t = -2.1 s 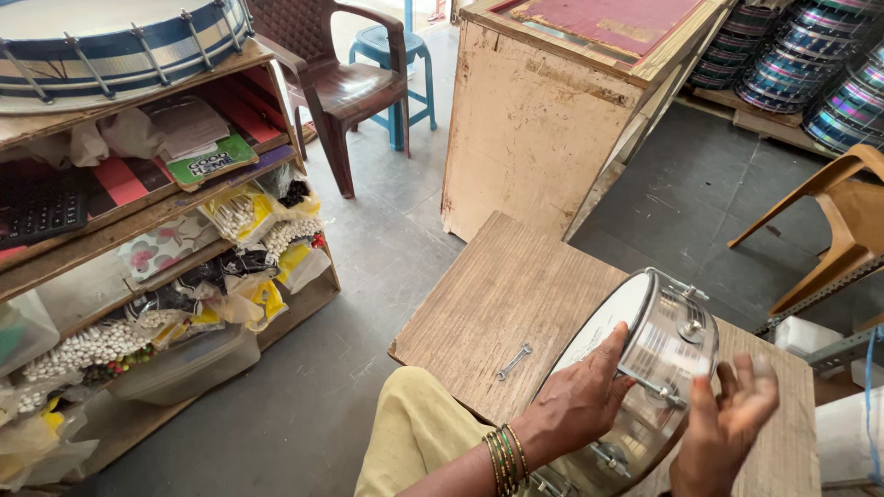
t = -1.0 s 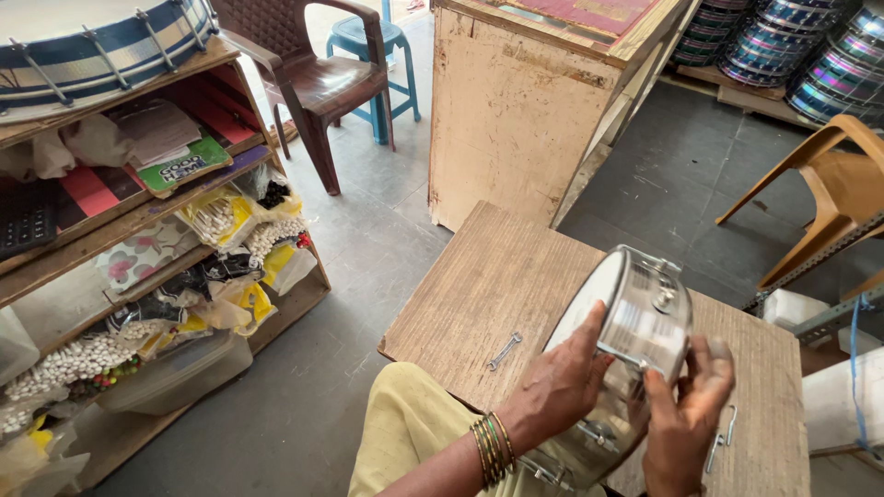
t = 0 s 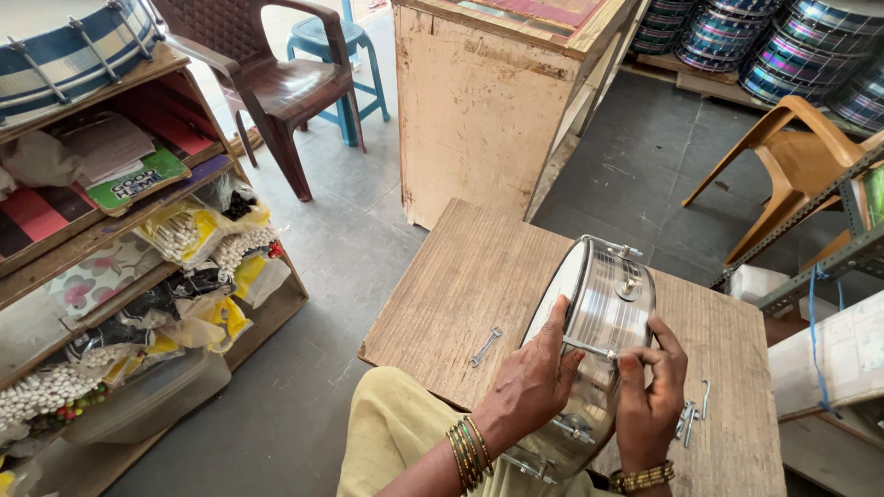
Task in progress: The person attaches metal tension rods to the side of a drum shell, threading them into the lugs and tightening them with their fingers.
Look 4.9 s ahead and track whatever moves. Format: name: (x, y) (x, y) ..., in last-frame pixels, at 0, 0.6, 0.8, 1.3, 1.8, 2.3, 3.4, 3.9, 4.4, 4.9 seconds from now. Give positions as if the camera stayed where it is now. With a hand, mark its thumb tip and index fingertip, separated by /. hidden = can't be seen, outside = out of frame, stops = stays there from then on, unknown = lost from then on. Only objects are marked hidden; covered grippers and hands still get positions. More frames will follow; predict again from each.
right hand: (623, 351)/(626, 353) (634, 341)/(673, 316) (614, 361)/(623, 351) (621, 361)/(629, 354) (613, 365)/(619, 356) (618, 359)/(622, 354) (619, 360)/(624, 356) (614, 359)/(621, 354) (612, 360)/(620, 355) (609, 356)/(621, 348)

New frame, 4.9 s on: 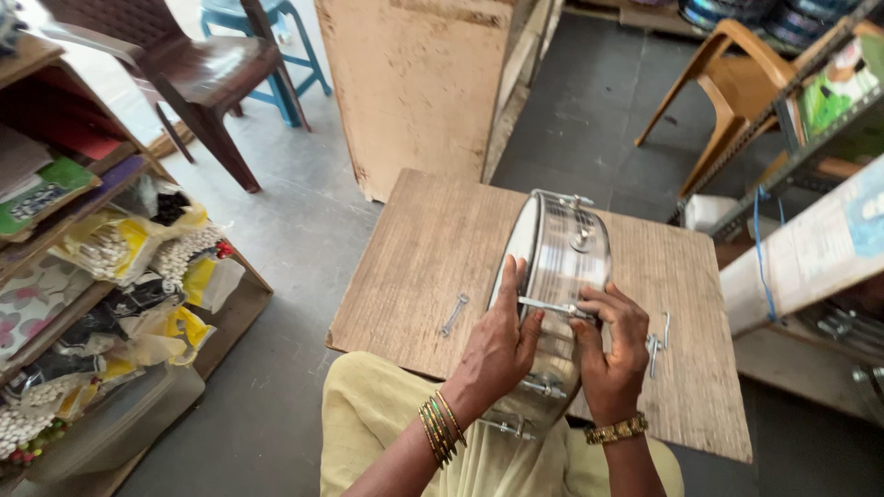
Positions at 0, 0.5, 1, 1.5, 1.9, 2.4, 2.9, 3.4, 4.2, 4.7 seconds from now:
steel drum: (550, 306) (555, 305) (548, 322) (549, 320) (560, 320) (556, 325) (555, 319) (558, 324) (540, 319) (539, 317)
hooked metal tension rod: (548, 305) (549, 305) (547, 347) (536, 351) (543, 354) (537, 358) (538, 350) (547, 359) (536, 361) (532, 358)
hooked metal tension rod: hidden hidden hidden hidden hidden hidden (653, 362) (646, 292) (576, 258) (603, 272)
left hand: (536, 314)/(501, 258) (539, 312)/(516, 255) (537, 299)/(511, 249) (516, 293)/(508, 255) (527, 294)/(522, 257) (521, 295)/(516, 261) (522, 292)/(519, 253) (532, 299)/(524, 248) (519, 302)/(508, 248) (515, 300)/(501, 247)
right hand: (571, 316)/(582, 306) (574, 315)/(582, 306) (554, 354)/(564, 343) (667, 379)/(666, 370) (615, 390)/(632, 390) (614, 380)/(633, 383) (650, 363)/(656, 362) (669, 272)/(683, 261) (577, 234)/(582, 220) (635, 264)/(641, 254)

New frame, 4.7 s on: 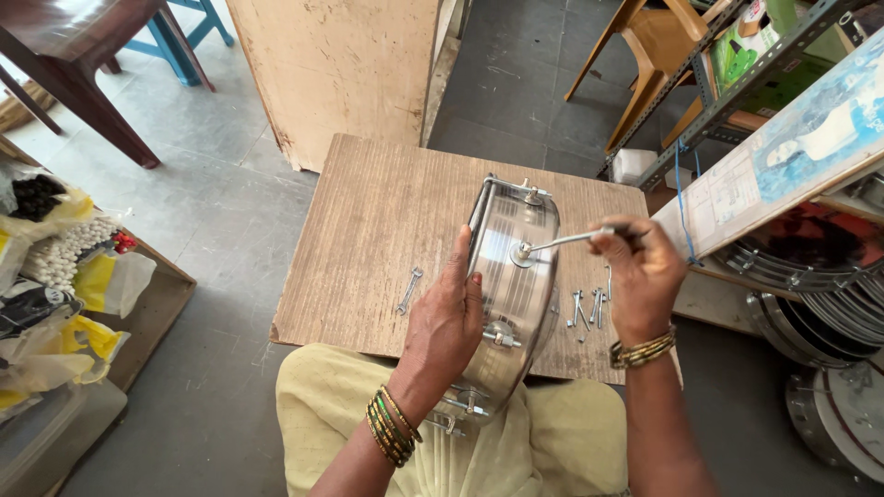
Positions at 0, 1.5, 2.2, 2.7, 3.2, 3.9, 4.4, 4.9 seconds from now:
steel drum: (504, 294) (524, 297) (519, 299) stops
hooked metal tension rod: (500, 338) (510, 343) (510, 342) (520, 350) (513, 346) stops
hooked metal tension rod: (564, 240) (525, 253) (520, 251) (537, 260) (522, 254) stops
left hand: (478, 279)/(459, 223) (490, 280)/(483, 219) (487, 280)/(475, 218) (507, 287)/(503, 225) (488, 287)/(475, 226) stops
right hand: (595, 230)/(600, 219) (564, 252)/(568, 248) (556, 257)/(562, 252) (577, 235)/(587, 212) (562, 263)/(564, 255) (560, 260)/(559, 253) (587, 270)/(560, 254) (598, 289)/(559, 254)

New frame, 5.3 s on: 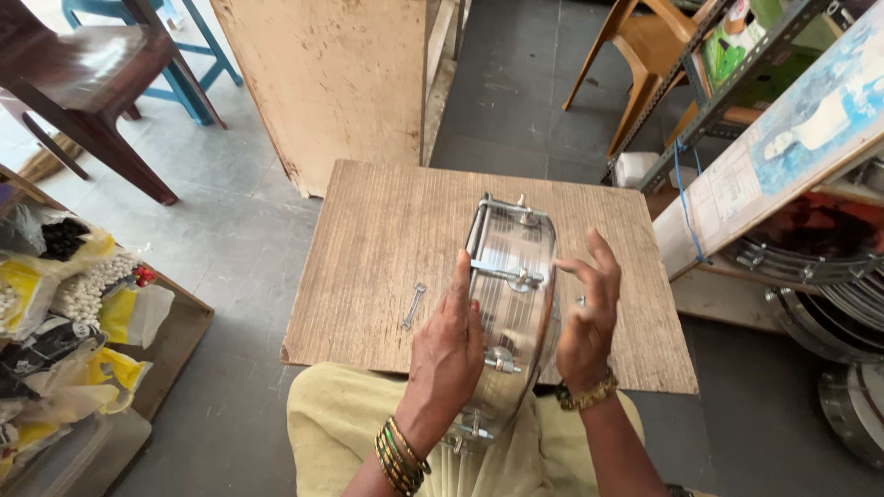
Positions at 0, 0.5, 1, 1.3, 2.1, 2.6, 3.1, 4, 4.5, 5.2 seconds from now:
steel drum: (507, 315) (508, 317) (508, 317) (509, 319) (508, 316) (507, 318) (506, 318) (509, 313) (494, 306) (481, 307)
hooked metal tension rod: (501, 363) (502, 365) (504, 365) (504, 368) (506, 366) (508, 368) (509, 368) (488, 383) (460, 391) hidden
hooked metal tension rod: (506, 273) (509, 274) (509, 273) (508, 276) (509, 272) (511, 275) (510, 274) (496, 286) (472, 290) (475, 308)
left hand: (474, 306)/(455, 251) (478, 307)/(459, 249) (477, 307)/(459, 251) (478, 308)/(459, 250) (480, 309)/(461, 253) (482, 308)/(465, 251) (481, 307)/(464, 249) (465, 323)/(444, 273) (434, 323)/(418, 279) (446, 242)/(413, 203)
right hand: (585, 311)/(553, 267) (579, 304)/(553, 267) (578, 300)/(549, 266) (545, 289)/(545, 273) (539, 284)/(544, 274) (545, 281)/(550, 271) (536, 280)/(540, 269) (531, 296)/(543, 286) (518, 303)/(524, 289) (488, 320)/(494, 309)

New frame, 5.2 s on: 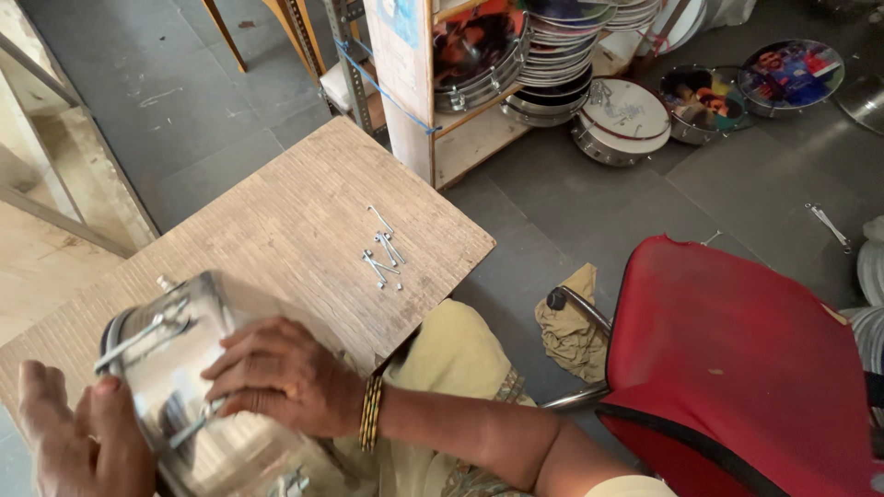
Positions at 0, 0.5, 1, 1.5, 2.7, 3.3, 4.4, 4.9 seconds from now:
steel drum: (221, 400) (224, 403) (224, 406) (200, 408) (209, 393) (193, 397) (208, 406) (227, 401)
hooked metal tension rod: (193, 427) (193, 470) hidden hidden outside outside outside (285, 488)
left hand: (110, 389)/(34, 381) (104, 416)/(70, 394) (100, 455)/(59, 433) (178, 484)/(135, 459) (187, 465)/(150, 458) (187, 459)/(149, 462) (142, 410)/(58, 415) (166, 380)/(69, 372)
right hand: (222, 420)/(221, 402) (310, 353)/(304, 334) (348, 377)/(333, 405) (337, 353)/(319, 374) (248, 431)/(235, 397) (217, 416)/(215, 398) (231, 385)/(233, 374) (243, 383)/(238, 373)

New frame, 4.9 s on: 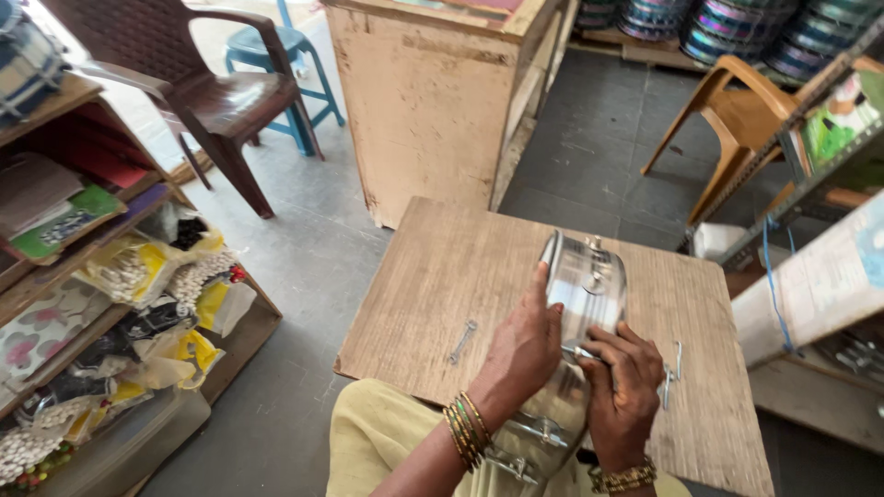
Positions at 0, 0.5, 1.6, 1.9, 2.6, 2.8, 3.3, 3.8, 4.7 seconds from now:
steel drum: (566, 352) (565, 351) (589, 355) (584, 352) (557, 357) (550, 359) (542, 357) (557, 352) (566, 351)
hooked metal tension rod: (539, 432) (524, 455) (541, 456) (531, 454) (506, 452) (500, 455) (494, 453) (506, 447) (531, 458)
hooked metal tension rod: hidden hidden (636, 370) (682, 325) (579, 280) (568, 284) (551, 300) (556, 307) (554, 313)
left hand: (558, 307)/(535, 258) (539, 337)/(534, 298) (557, 344)/(553, 305) (552, 338)/(546, 296) (539, 338)/(532, 290) (532, 338)/(525, 292) (529, 336)/(517, 279) (526, 322)/(521, 275) (528, 326)/(516, 288)
right hand: (583, 354)/(586, 346) (591, 410)/(587, 393) (634, 379)/(644, 373) (671, 330)/(693, 305) (578, 293)/(559, 242) (570, 295)/(543, 249) (573, 314)/(539, 274) (590, 324)/(585, 307) (646, 422)/(644, 424)

